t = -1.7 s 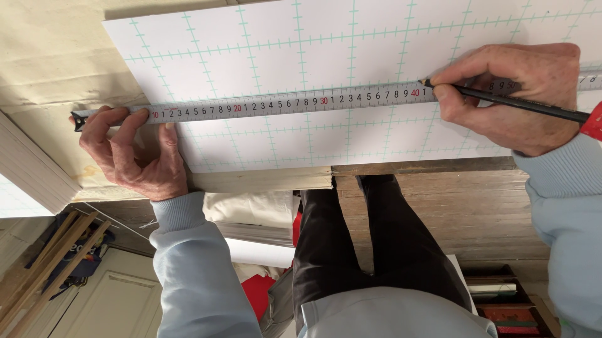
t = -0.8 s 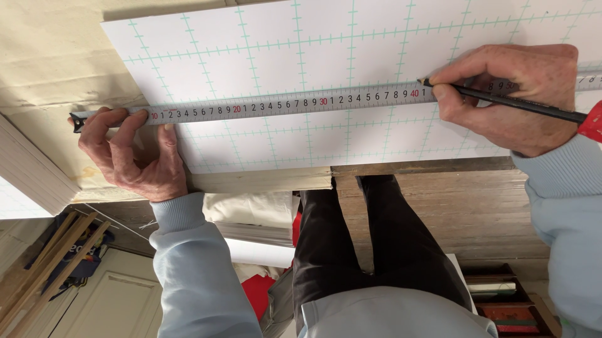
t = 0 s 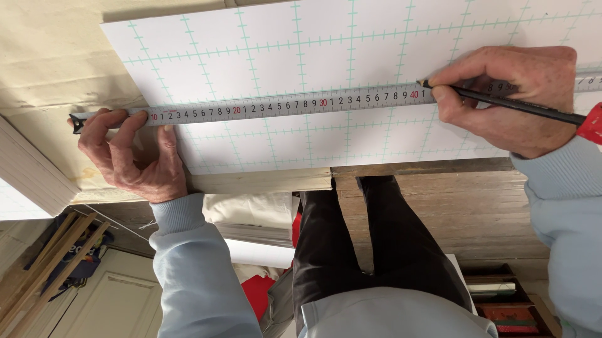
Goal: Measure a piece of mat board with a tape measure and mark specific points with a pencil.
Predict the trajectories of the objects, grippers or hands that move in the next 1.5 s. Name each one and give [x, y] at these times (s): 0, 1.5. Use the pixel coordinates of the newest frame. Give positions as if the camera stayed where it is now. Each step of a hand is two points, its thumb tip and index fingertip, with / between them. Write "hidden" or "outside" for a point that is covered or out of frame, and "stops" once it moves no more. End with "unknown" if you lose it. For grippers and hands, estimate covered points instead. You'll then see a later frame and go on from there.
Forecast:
tape measure with blue case: [315, 103] [419, 92]
black pencil with red end: [522, 105] outside
long white gridded mat board: [348, 77] [451, 82]
right hand: [435, 86]/[442, 73] outside

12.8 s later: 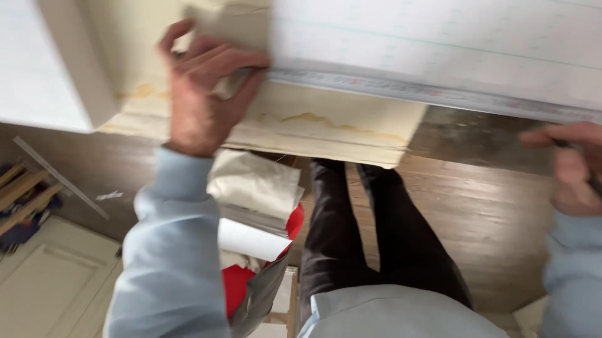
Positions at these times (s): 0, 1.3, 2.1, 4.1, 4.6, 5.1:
tape measure with blue case: [423, 92] [438, 96] [439, 95] [382, 88] [373, 88] [417, 94]
black pencil with red end: [585, 171] [551, 173] [532, 174] [511, 200] [513, 188] [530, 175]
left hand: [260, 73]/[262, 65] [261, 77]/[263, 68] [256, 74]/[259, 68] [262, 82]/[269, 81] [292, 104]/[306, 84] [444, 133]/[472, 103]
right hand: [555, 160]/[558, 145] [522, 140]/[521, 137] [504, 146]/[510, 140] [497, 161]/[499, 154] [491, 154]/[499, 140] [499, 144]/[510, 140]

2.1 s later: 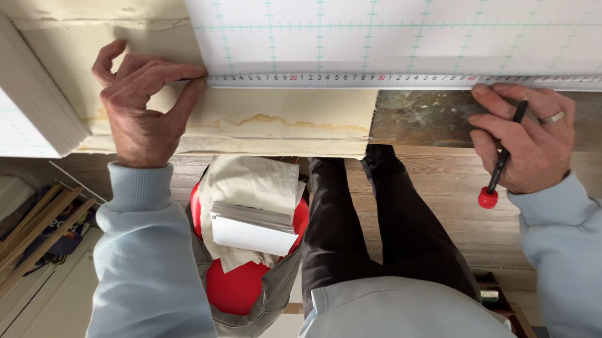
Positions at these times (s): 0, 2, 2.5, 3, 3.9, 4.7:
tape measure with blue case: [386, 81] [345, 78] [326, 81] [371, 81] [396, 80] [398, 80]
black pencil with red end: [504, 153] [509, 178] [495, 168] [501, 154] [544, 147] [551, 124]
left hand: [198, 85]/[196, 79] [207, 92]/[206, 91] [241, 109]/[245, 89] [405, 119]/[424, 84] [440, 125]/[452, 89] [447, 128]/[456, 88]
right hand: [472, 126]/[478, 118] [490, 138]/[493, 130] [469, 134]/[475, 118] [466, 124]/[477, 119] [515, 114]/[518, 100] [496, 92]/[503, 90]

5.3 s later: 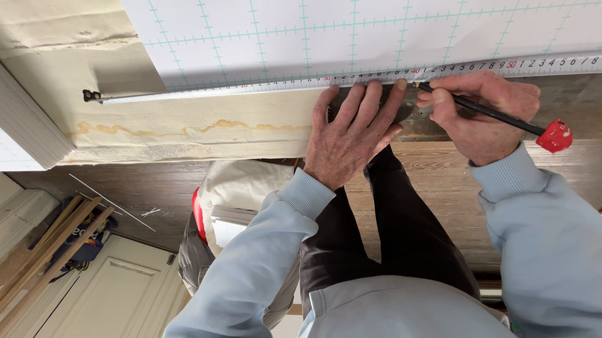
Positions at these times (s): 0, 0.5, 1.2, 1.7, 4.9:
tape measure with blue case: [348, 80] [346, 80] [346, 79] [346, 80] outside
black pencil with red end: [489, 112] [489, 112] [490, 112] [488, 113] outside
left hand: [402, 124]/[400, 83] [402, 123]/[400, 83] [402, 122]/[400, 83] [401, 124]/[399, 84] outside
right hand: [437, 85]/[443, 84] [435, 86]/[441, 80] [435, 86]/[440, 80] [435, 86]/[440, 81] outside

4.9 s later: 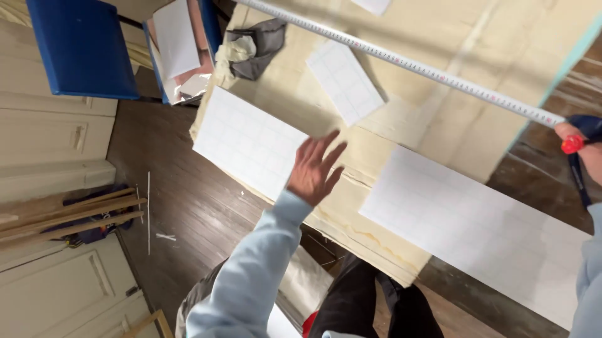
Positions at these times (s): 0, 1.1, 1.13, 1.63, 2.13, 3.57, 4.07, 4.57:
tape measure with blue case: [414, 66] [395, 36] [396, 37] [408, 27] stops
black pencil with red end: [583, 142] [569, 101] [570, 102] [576, 121] [471, 126] [471, 119] stops
left hand: [341, 165]/[345, 139] [347, 192]/[351, 175] [347, 192]/[352, 176] [360, 191]/[352, 194] [378, 198]/[374, 200] unknown
right hand: [553, 121]/[557, 133] [546, 91]/[585, 85] [546, 90]/[585, 84] [564, 115]/[570, 116] [458, 129]/[474, 125] outside outside unknown

